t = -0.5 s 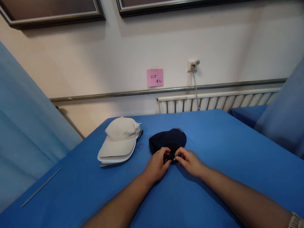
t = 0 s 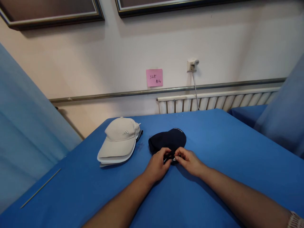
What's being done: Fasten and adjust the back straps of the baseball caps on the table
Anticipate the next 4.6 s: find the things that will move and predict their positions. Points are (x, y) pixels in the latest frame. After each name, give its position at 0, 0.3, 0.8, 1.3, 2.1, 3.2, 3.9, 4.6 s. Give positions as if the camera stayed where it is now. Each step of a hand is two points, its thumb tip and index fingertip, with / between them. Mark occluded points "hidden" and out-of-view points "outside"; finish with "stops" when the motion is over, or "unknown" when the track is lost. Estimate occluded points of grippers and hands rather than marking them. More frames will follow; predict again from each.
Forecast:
left hand: (171, 161)/(172, 153) (170, 158)/(172, 153) (171, 161)/(172, 154) (169, 156)/(172, 150) (168, 153)/(166, 152) (167, 163)/(164, 166) (168, 158)/(166, 161) (170, 161)/(171, 155)
right hand: (176, 158)/(175, 158) (176, 158)/(174, 160) (176, 158)/(175, 160) (176, 155)/(175, 156) (178, 158)/(172, 157) (175, 167)/(167, 163) (177, 163)/(170, 162) (178, 162)/(171, 160)

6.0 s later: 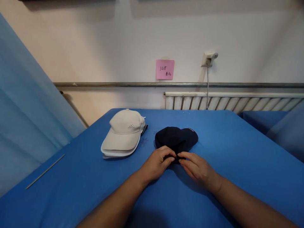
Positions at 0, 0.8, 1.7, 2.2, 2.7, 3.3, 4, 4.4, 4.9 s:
left hand: (174, 159)/(178, 160) (172, 152)/(172, 152) (175, 158)/(170, 159) (173, 159)/(170, 161) (176, 161)/(171, 163) (176, 160)/(172, 162) (180, 164)/(181, 153) (175, 157)/(179, 152) (174, 160)/(178, 157)
right hand: (185, 165)/(177, 162) (185, 164)/(179, 160) (185, 164)/(178, 162) (185, 165)/(177, 164) (183, 168)/(175, 165) (185, 168)/(177, 165) (189, 159)/(182, 155) (187, 157)/(183, 155) (184, 156)/(184, 157)

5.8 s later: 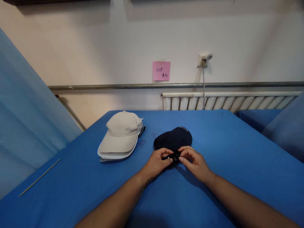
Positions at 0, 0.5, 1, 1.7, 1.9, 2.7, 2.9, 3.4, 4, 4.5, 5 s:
left hand: (175, 161)/(174, 156) (172, 156)/(172, 154) (170, 155)/(169, 152) (169, 152)/(168, 150) (170, 153)/(169, 151) (173, 159)/(174, 153) (172, 158)/(174, 153) (166, 157)/(171, 156) (176, 163)/(178, 161) (174, 162)/(178, 162) (170, 165)/(174, 165)
right hand: (181, 158)/(181, 160) (182, 156)/(182, 160) (182, 158)/(179, 153) (180, 156)/(177, 152) (182, 155)/(178, 152) (182, 161)/(178, 156) (181, 163)/(180, 162) (189, 156)/(188, 156) (187, 161)/(184, 160) (185, 162)/(178, 153) (181, 167)/(178, 161)

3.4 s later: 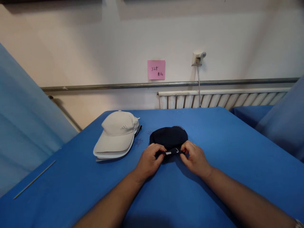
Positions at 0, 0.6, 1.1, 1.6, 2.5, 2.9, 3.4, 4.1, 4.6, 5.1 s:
left hand: (162, 155)/(166, 153) (171, 160)/(173, 158) (169, 159)/(173, 159) (165, 162)/(169, 162) (166, 162)/(168, 166) (165, 160)/(171, 159) (169, 157)/(170, 154) (171, 158)/(169, 153) (172, 161)/(173, 159) (171, 157)/(169, 155)
right hand: (184, 153)/(183, 153) (181, 158)/(179, 157) (180, 159)/(173, 150) (176, 164)/(173, 158) (176, 163)/(177, 160) (176, 161)/(175, 158) (176, 155)/(174, 155) (176, 159)/(172, 156) (175, 155)/(177, 160) (177, 160)/(174, 158)

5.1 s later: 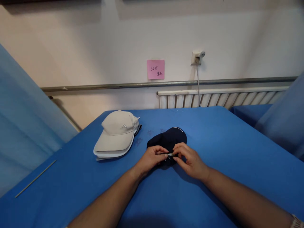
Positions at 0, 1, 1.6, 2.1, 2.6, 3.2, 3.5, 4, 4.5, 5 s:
left hand: (170, 156)/(168, 153) (170, 156)/(169, 152) (168, 156)/(168, 153) (168, 159)/(168, 156) (166, 157)/(167, 157) (167, 156)/(166, 154) (166, 160)/(168, 155) (165, 160)/(169, 162) (164, 157)/(166, 160) (164, 159)/(166, 164)
right hand: (177, 159)/(174, 157) (174, 156)/(177, 159) (176, 157)/(176, 155) (177, 156)/(173, 155) (175, 157)/(174, 155) (173, 157)/(173, 158) (175, 160)/(174, 158) (183, 153)/(182, 155) (181, 156)/(175, 149) (175, 161)/(175, 158)

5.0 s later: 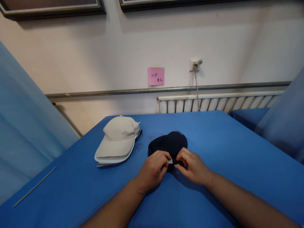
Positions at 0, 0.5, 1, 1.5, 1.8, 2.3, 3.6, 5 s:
left hand: (166, 164)/(168, 169) (168, 166)/(173, 166) (170, 166)/(177, 162) (169, 169)/(176, 162) (167, 166)/(171, 165) (166, 169)/(172, 165) (167, 160)/(168, 157) (169, 161)/(170, 159)
right hand: (177, 166)/(177, 163) (181, 164)/(180, 162) (182, 162)/(182, 163) (182, 162)/(180, 164) (181, 165)/(176, 159) (181, 167)/(178, 164) (178, 173)/(183, 173) (176, 169)/(181, 171)

